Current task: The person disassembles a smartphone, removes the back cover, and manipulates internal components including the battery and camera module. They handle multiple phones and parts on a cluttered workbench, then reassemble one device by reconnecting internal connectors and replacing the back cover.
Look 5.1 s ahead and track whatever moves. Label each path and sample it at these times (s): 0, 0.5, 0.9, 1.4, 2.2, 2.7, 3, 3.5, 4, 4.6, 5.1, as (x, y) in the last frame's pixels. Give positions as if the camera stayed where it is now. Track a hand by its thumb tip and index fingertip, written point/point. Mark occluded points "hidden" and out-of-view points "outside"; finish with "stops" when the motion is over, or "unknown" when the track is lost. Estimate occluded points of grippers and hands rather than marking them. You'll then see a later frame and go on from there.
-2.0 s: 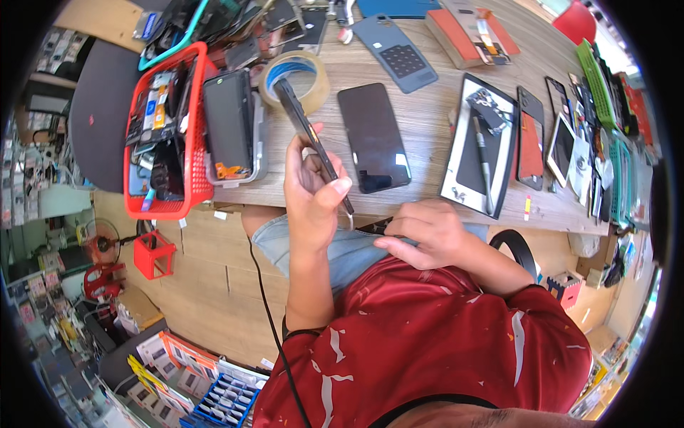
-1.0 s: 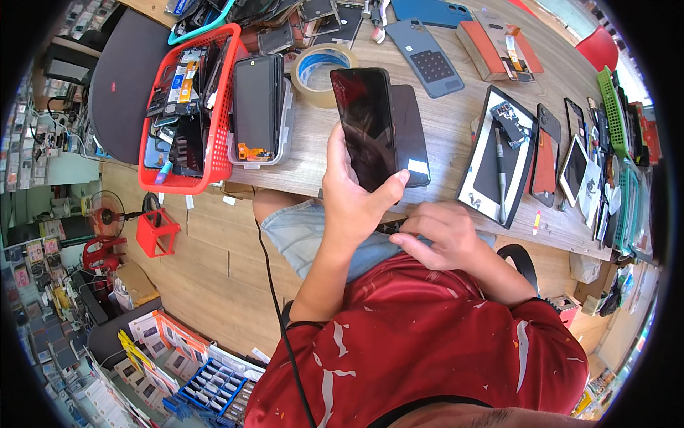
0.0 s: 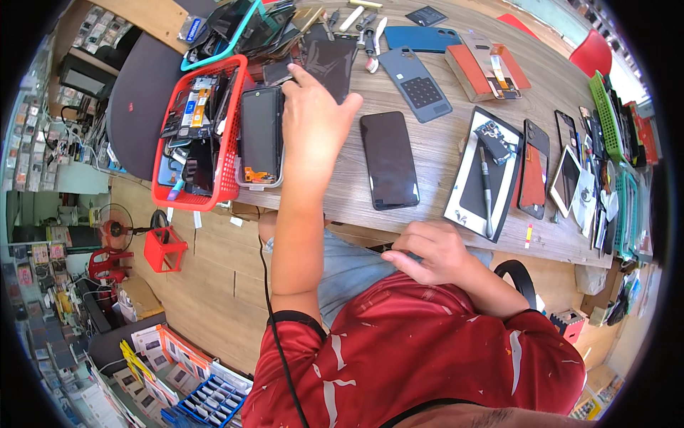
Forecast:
black smartphone with worn screen: (329, 73) (333, 74) (332, 88) stops
blue phone motherboard with black film: (495, 142) (495, 142) (495, 142) (495, 142) (489, 144) (492, 140) (498, 140) (502, 140) (512, 141) (508, 143) (501, 141)
left hand: (351, 95)/(289, 71) (356, 98)/(303, 78) (365, 107)/(312, 84) (378, 147)/(356, 113) (385, 187)/(393, 188) (384, 176)/(378, 198) (385, 178)/(379, 197) (391, 178)/(387, 193) (387, 179)/(383, 179) (410, 180)/(395, 162) (268, 119)/(251, 116)
right hand: (387, 257)/(401, 251) (388, 255)/(401, 249) (388, 254)/(402, 249) (390, 265)/(403, 261) (497, 166)/(513, 146) (493, 164)/(508, 144) (501, 159)/(512, 132) (508, 159)/(516, 135) (520, 161)/(528, 140) (520, 159)/(527, 138) (515, 156)/(521, 134)

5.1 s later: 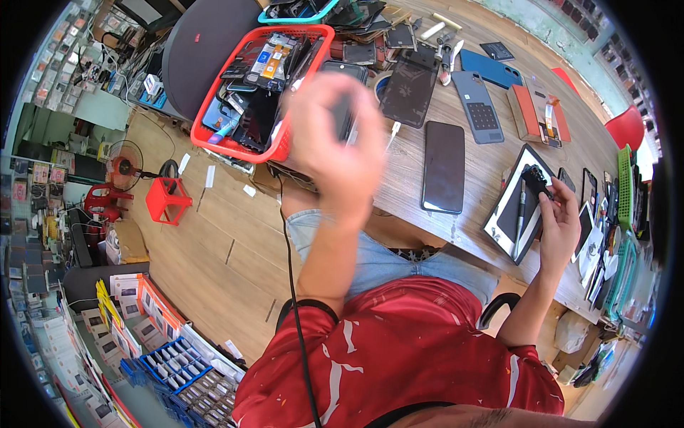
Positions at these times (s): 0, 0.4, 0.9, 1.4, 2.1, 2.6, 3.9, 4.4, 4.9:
blue phone motherboard with black film: (535, 180) (535, 179) (536, 179) (547, 180) (566, 192) (500, 202) (486, 211) (482, 215) (481, 216)
open phone chassis with battery and orange flex cable: (267, 60) (267, 60) (270, 58) (225, 46) (468, 220) (459, 245) stops
left hand: (364, 91)/(351, 82) (259, 73)/(232, 64) (258, 70)/(243, 74) (191, 65)/(186, 69) (451, 267)/(453, 206) (460, 256)/(459, 223) (459, 263)/(458, 222) (462, 256)/(462, 222) (460, 257)/(458, 220)
right hand: (544, 196)/(553, 179) (543, 194)/(552, 177) (540, 197)/(549, 180) (551, 196)/(560, 180) (571, 211)/(576, 191) (512, 214)/(520, 193) (498, 220)/(501, 208) (494, 222)/(499, 210) (492, 229)/(497, 212)

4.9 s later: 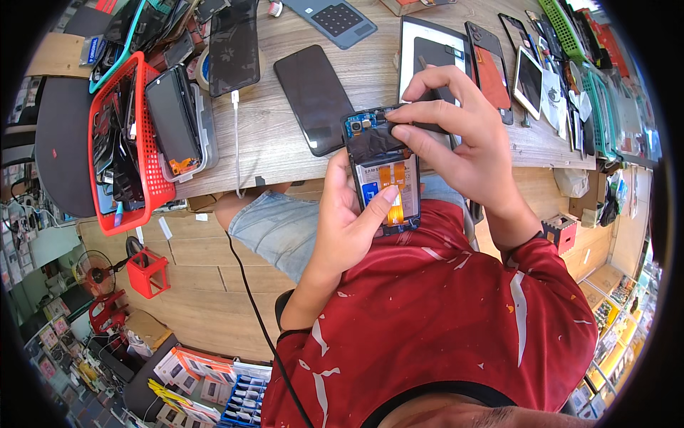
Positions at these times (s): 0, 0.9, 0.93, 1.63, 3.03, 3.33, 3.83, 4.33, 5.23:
blue phone motherboard with black film: (373, 134) (372, 150) (372, 150) (373, 146) (366, 150) (367, 148) (367, 152) (370, 153) (378, 161)
open phone chassis with battery and orange flex cable: (384, 173) (381, 187) (381, 187) (382, 182) (374, 187) (374, 187) (373, 191) (375, 194) (383, 199)
left hand: (390, 184)/(368, 143) (368, 185)/(364, 161) (369, 184)/(364, 160) (388, 195)/(362, 143) (363, 174)/(359, 155) (357, 174)/(355, 152) (357, 179)/(356, 148) (359, 174)/(360, 153) (373, 184)/(374, 157)
right hand: (407, 136)/(399, 114) (408, 166)/(394, 135) (408, 166)/(395, 136) (401, 164)/(392, 131) (397, 171)/(381, 131) (419, 128)/(402, 103) (409, 135)/(395, 120) (409, 142)/(397, 126) (398, 146)/(397, 136)

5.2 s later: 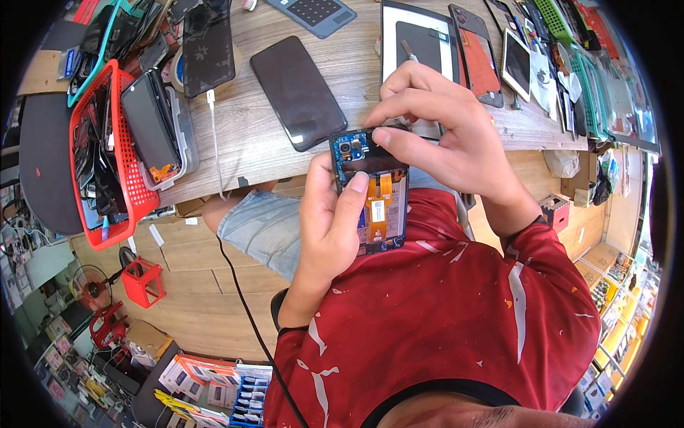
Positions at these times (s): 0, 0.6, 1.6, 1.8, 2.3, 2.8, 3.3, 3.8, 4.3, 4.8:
left hand: (360, 177)/(360, 149) (364, 182)/(363, 151) (366, 175)/(359, 140) (370, 177)/(359, 139) (367, 182)/(349, 136) (359, 184)/(345, 135) (360, 186)/(341, 135) (360, 189)/(346, 137) (360, 189)/(346, 141) (342, 171)/(352, 145)
right hand: (385, 136)/(383, 125) (384, 137)/(382, 131) (382, 137)/(381, 126) (381, 138)/(379, 126) (393, 153)/(381, 133) (397, 185)/(378, 132) (407, 183)/(380, 139) (402, 187)/(382, 147) (403, 188)/(380, 145) (401, 190)/(375, 142)

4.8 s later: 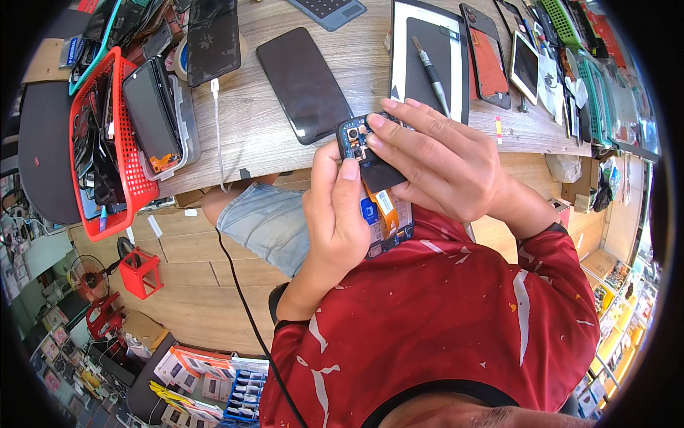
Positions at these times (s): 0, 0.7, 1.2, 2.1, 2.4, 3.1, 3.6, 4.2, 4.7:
blue phone motherboard with black film: (371, 148) (369, 150) (361, 146) (365, 154) (364, 154) (372, 158) (384, 166) (394, 172) (387, 166)
open phone chassis with battery and orange flex cable: (377, 189) (374, 189) (366, 188) (369, 195) (369, 195) (374, 197) (383, 203) stops
left hand: (347, 166)/(357, 140) (342, 161)/(357, 155) (332, 165)/(347, 160) (325, 173)/(344, 160) (325, 175)/(345, 161) (338, 178)/(354, 164) (350, 181)/(368, 170) (359, 181)/(373, 178) (357, 175)/(367, 184)
right hand: (406, 187)/(382, 138) (406, 185)/(380, 138) (404, 170)/(385, 128) (399, 136)/(389, 131) (398, 141)/(383, 128) (400, 141)/(391, 131) (395, 148)/(390, 142) (395, 155)/(383, 139) (385, 148)/(381, 136)

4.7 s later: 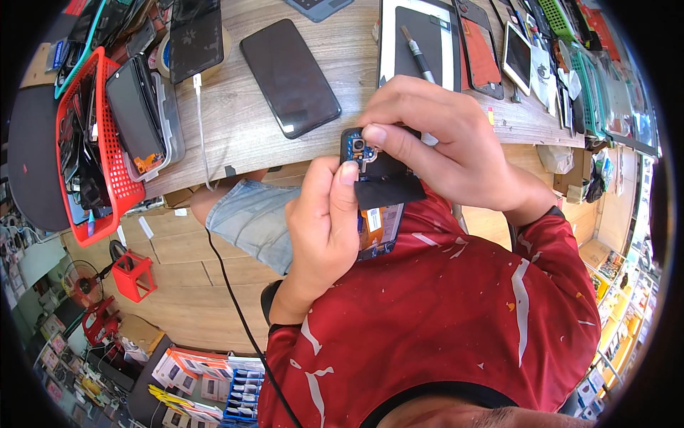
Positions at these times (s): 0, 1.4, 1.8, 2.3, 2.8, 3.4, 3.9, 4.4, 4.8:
blue phone motherboard with black film: (377, 158) (366, 130) (358, 122) (356, 124) (373, 139) (388, 149) stops
open phone chassis with battery and orange flex cable: (375, 197) (377, 186) (369, 185) (366, 183) (375, 189) (382, 192) (383, 192) stops
left hand: (346, 169)/(357, 178) (370, 184)/(350, 124) (351, 145)/(351, 129) (354, 151)/(345, 131) (373, 167)/(362, 150) (366, 178)/(365, 164) (362, 174)/(365, 160) (366, 173)/(368, 162) (365, 172)/(367, 165)
right hand: (374, 140)/(370, 127) (380, 117)/(373, 107) (372, 113)/(364, 104) (371, 114)/(362, 103) (379, 136)/(374, 114) (382, 157)/(365, 124) (385, 135)/(367, 119) (381, 147)/(368, 127) (373, 142)/(364, 128)

